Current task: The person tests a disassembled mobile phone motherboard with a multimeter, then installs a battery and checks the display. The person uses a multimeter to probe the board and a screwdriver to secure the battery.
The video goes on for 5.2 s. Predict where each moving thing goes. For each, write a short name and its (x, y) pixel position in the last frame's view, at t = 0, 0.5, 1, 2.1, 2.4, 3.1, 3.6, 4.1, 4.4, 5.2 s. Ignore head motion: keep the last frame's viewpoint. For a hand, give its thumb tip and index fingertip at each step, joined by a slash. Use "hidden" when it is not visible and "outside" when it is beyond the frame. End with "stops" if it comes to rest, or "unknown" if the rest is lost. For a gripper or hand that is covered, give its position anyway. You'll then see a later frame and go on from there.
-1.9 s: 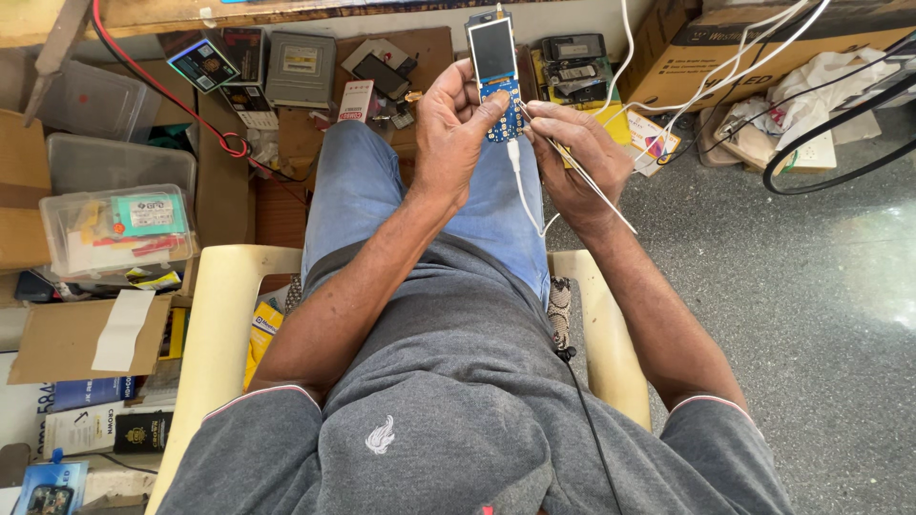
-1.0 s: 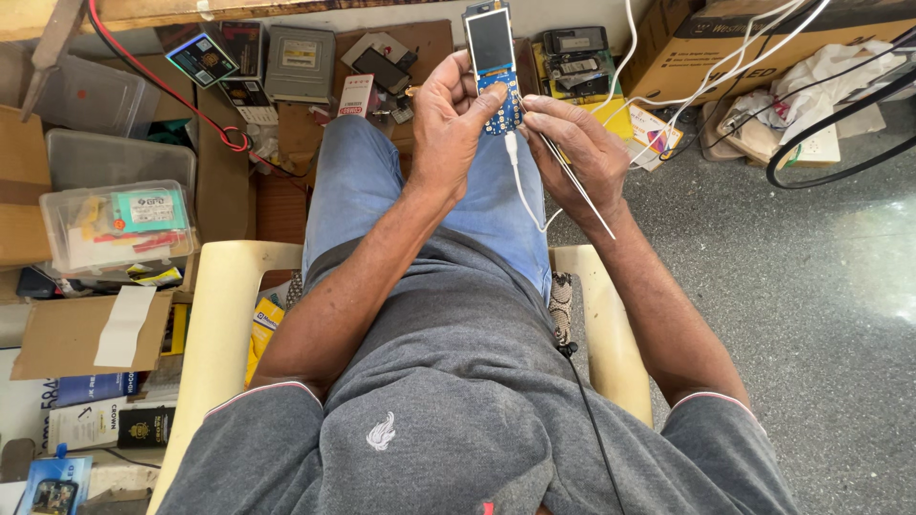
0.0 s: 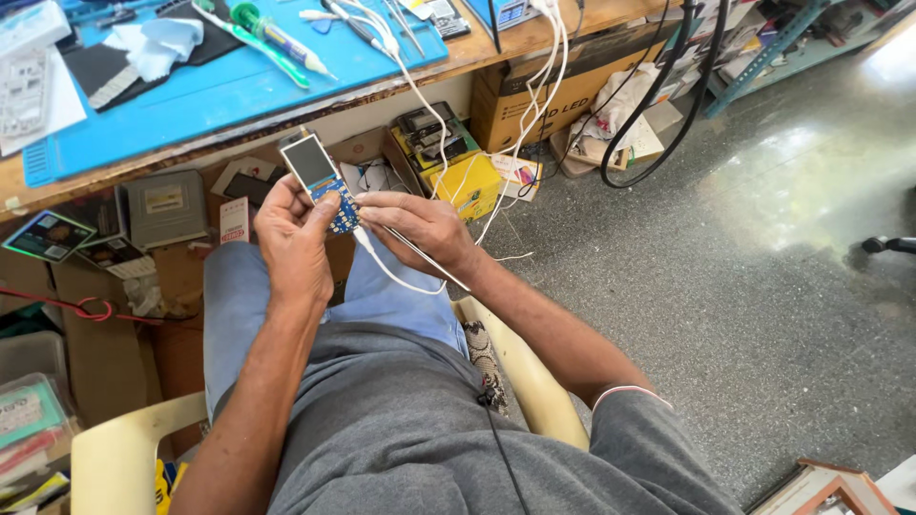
metal tweezers: (417, 252) (417, 251) (415, 251) (415, 253) (417, 255) (417, 256) (420, 259) (415, 256) (416, 256) (327, 22)
right hand: (369, 227)/(363, 213) (370, 226)/(363, 211) (368, 226)/(361, 213) (377, 218)/(373, 208) (377, 218)/(373, 209) (377, 220)/(374, 210) (375, 224)/(370, 214) (371, 226)/(371, 219) (374, 224)/(372, 215) (325, 36)/(344, 17)

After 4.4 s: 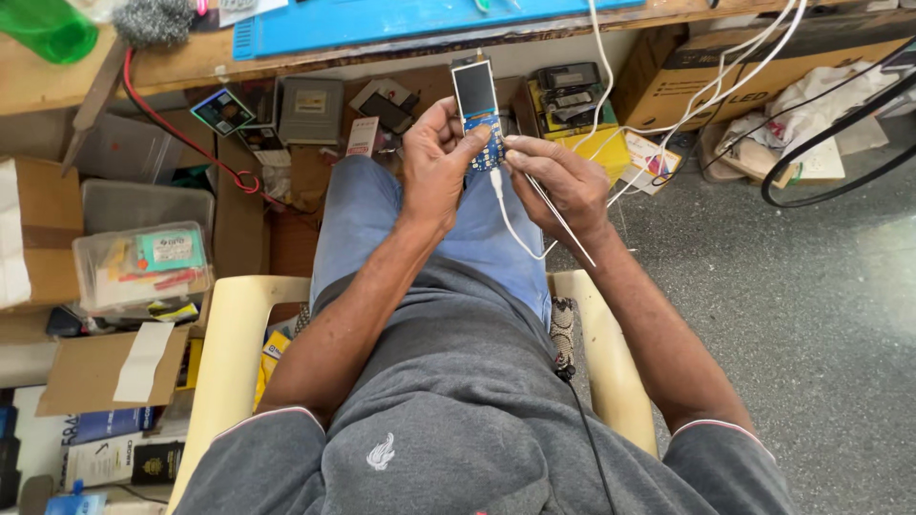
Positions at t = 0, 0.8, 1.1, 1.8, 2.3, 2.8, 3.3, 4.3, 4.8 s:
blue phone motherboard with screen: (478, 113) (466, 101) (464, 93) (487, 105) (474, 113) (488, 110) (476, 105) (557, 31) (652, 13)
metal tweezers: (552, 209) outside outside stops
white USB charging cable: (537, 256) (536, 254) (536, 252) (538, 249) (534, 254) (537, 259) (538, 259) (547, 238) (553, 236)
left hand: (484, 130)/(479, 103) (474, 114)/(468, 89) (474, 105)/(468, 78) (479, 120)/(488, 96) (462, 126)/(460, 99) (467, 125)/(468, 85) (456, 125)/(460, 85) outside unknown
right hand: (508, 166)/(511, 156) outside (499, 98)/(495, 85) (503, 137)/(502, 108) (494, 140)/(510, 116) (503, 141)/(527, 119) (490, 148)/(518, 114) (570, 93)/(557, 67) (654, 94)/(618, 82)

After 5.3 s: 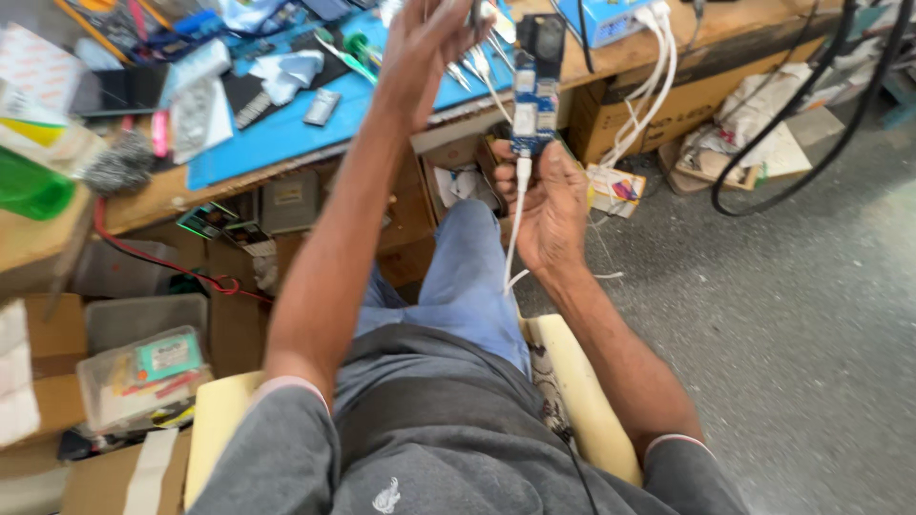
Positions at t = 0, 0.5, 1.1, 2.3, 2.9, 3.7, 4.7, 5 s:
blue phone motherboard with screen: (537, 86) (522, 94) (513, 103) (508, 98) (505, 98) (476, 110) (439, 119) (445, 119)
black phone battery with QR label: (477, 14) (420, 141) (411, 158) (373, 153) (391, 141) (436, 109) (456, 151) (467, 153)
left hand: outside (398, 142)/(413, 109) (385, 150)/(403, 133) (340, 159)/(391, 134) (378, 145)/(403, 145) (423, 100)/(416, 86) (433, 137)/(447, 148) (452, 145)/(460, 153)
right hand: (558, 148)/(529, 142) (550, 147)/(521, 145) (543, 154)/(512, 154) (537, 152)/(507, 152) (532, 152)/(506, 157) (508, 159)/(480, 157) (496, 164)/(476, 149) (492, 175)/(486, 178)

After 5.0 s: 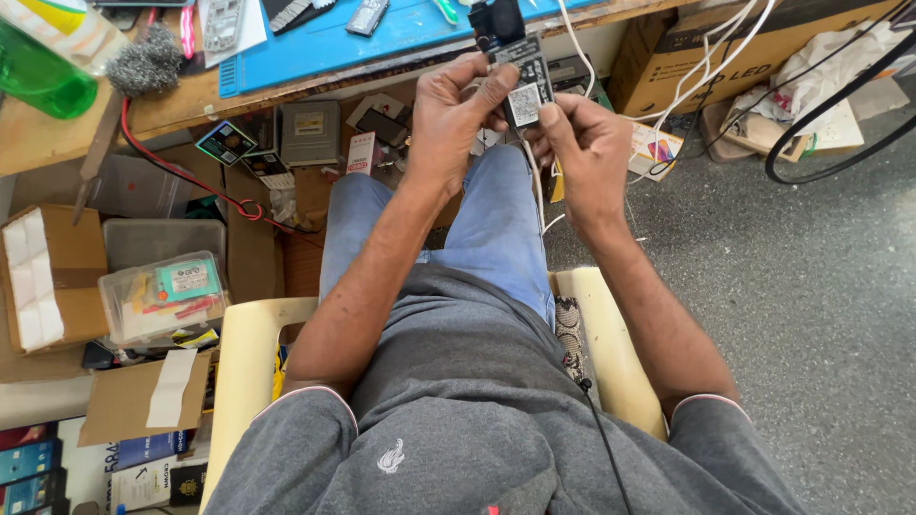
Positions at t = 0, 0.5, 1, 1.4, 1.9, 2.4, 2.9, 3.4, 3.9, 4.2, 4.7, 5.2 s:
blue phone motherboard with screen: (504, 40) (499, 71) (504, 74) (507, 78) (514, 93) (522, 112) (515, 111) (514, 106) (513, 110) (513, 111) (507, 110) (475, 101)
black phone battery with QR label: (522, 83) (580, 57) (595, 52) (594, 51) (567, 74) (562, 96) (551, 107) (551, 107) (551, 112) (545, 115) (538, 117) (498, 100)
white USB charging cable: (542, 230) (545, 233) (549, 254) (549, 254) (547, 265) (547, 286) (546, 295) (546, 283) (545, 283) (544, 280) (546, 266) (559, 253)
left hand: (510, 70)/(515, 81) (505, 97)/(510, 84) (507, 101)/(500, 90) (508, 105)/(504, 89) (515, 113)/(515, 95) (522, 126)/(526, 106) (516, 125)/(516, 97) (515, 127)/(506, 109) (516, 130)/(498, 118) (512, 130)/(490, 115) (524, 126)/(511, 101) (492, 118)/(469, 98)
right hand: (546, 111)/(537, 114) (621, 70)/(584, 52) (627, 74)/(595, 45) (632, 72)/(592, 50) (588, 84)/(586, 51) (564, 94)/(578, 51) (549, 108)/(566, 56) (545, 113)/(566, 63) (543, 119)/(560, 67) (539, 126)/(555, 66) (532, 132)/(546, 73) (512, 135)/(536, 96)

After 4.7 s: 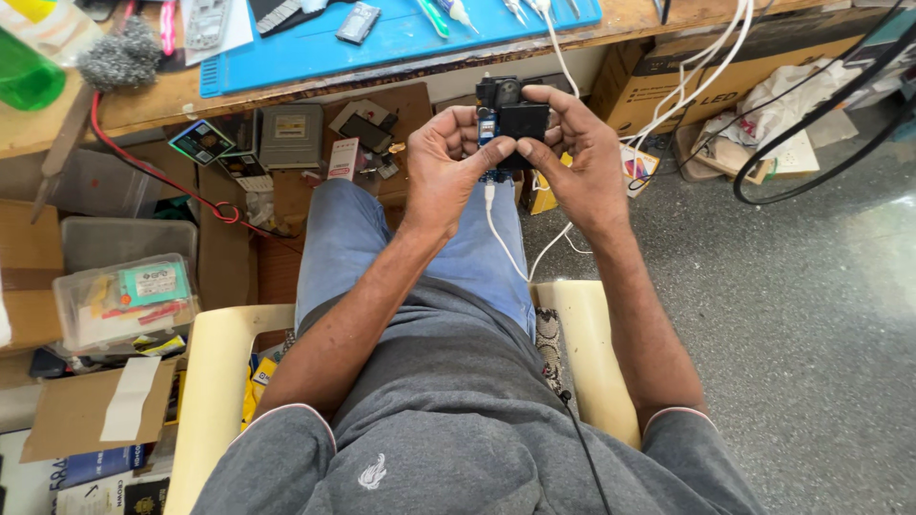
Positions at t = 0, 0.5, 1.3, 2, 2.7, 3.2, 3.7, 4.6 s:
blue phone motherboard with screen: (492, 126) (461, 116) (431, 99) (532, 81) (497, 106) (426, 70) (438, 83) (443, 101)
metal tweezers: hidden outside outside outside outside hidden hidden (556, 138)
black phone battery with QR label: (522, 134) (484, 116) (467, 75) (497, 87) (463, 106) (392, 78) (408, 94) (412, 110)
white USB charging cable: (527, 279) (540, 267) (572, 129) (564, 251) (561, 255) (539, 252) (533, 253) (541, 258)
left hand: (509, 143)/(496, 117) (478, 133)/(456, 113) (462, 112)/(434, 109) (514, 121)/(473, 51) (493, 128)/(475, 72) (429, 91)/(399, 42) (442, 99)/(413, 52) (445, 116)/(418, 75)
right hand: (516, 148)/(530, 93) (497, 151)/(521, 115) (464, 147)/(481, 110) (527, 113)/(534, 107) (501, 136)/(501, 124) unknown

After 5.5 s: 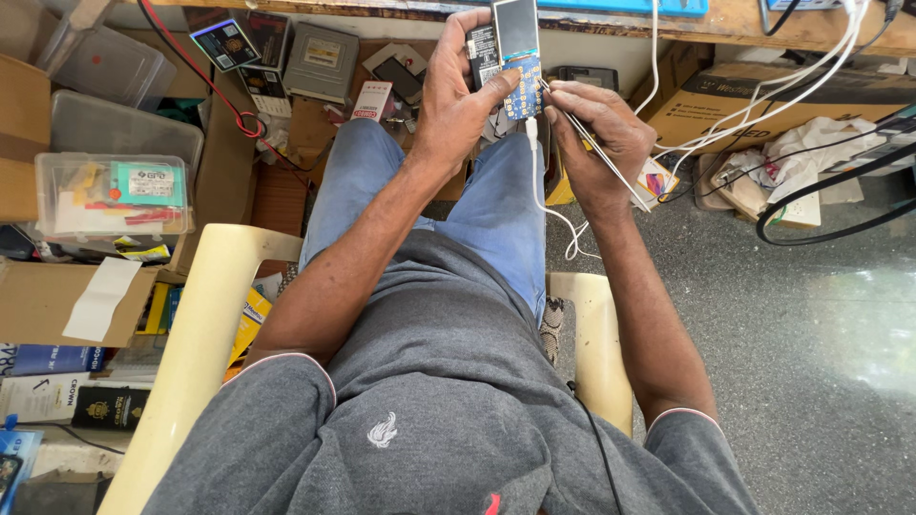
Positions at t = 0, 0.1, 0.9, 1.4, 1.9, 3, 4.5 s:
blue phone motherboard with screen: (520, 56) (520, 56) (519, 58) (517, 59) (517, 59) (500, 64) (519, 55)
metal tweezers: (595, 146) (594, 147) (592, 152) (592, 157) (590, 157) (582, 168) (601, 149)
black phone battery with QR label: (484, 57) (483, 57) (482, 59) (481, 60) (482, 61) (465, 62) (481, 55)
white USB charging cable: (574, 245) (574, 246) (574, 246) (574, 245) (577, 247) (549, 212) (580, 245)
left hand: (517, 73)/(500, 19) (518, 72)/(500, 19) (516, 74)/(499, 21) (515, 76)/(500, 22) (517, 74)/(501, 22) (499, 78)/(478, 30) (514, 74)/(497, 22)
right hand: (548, 110)/(555, 92) (547, 110)/(554, 92) (546, 112)/(552, 96) (545, 114)/(550, 97) (544, 115)/(551, 97) (530, 122)/(541, 98) (548, 104)/(540, 107)

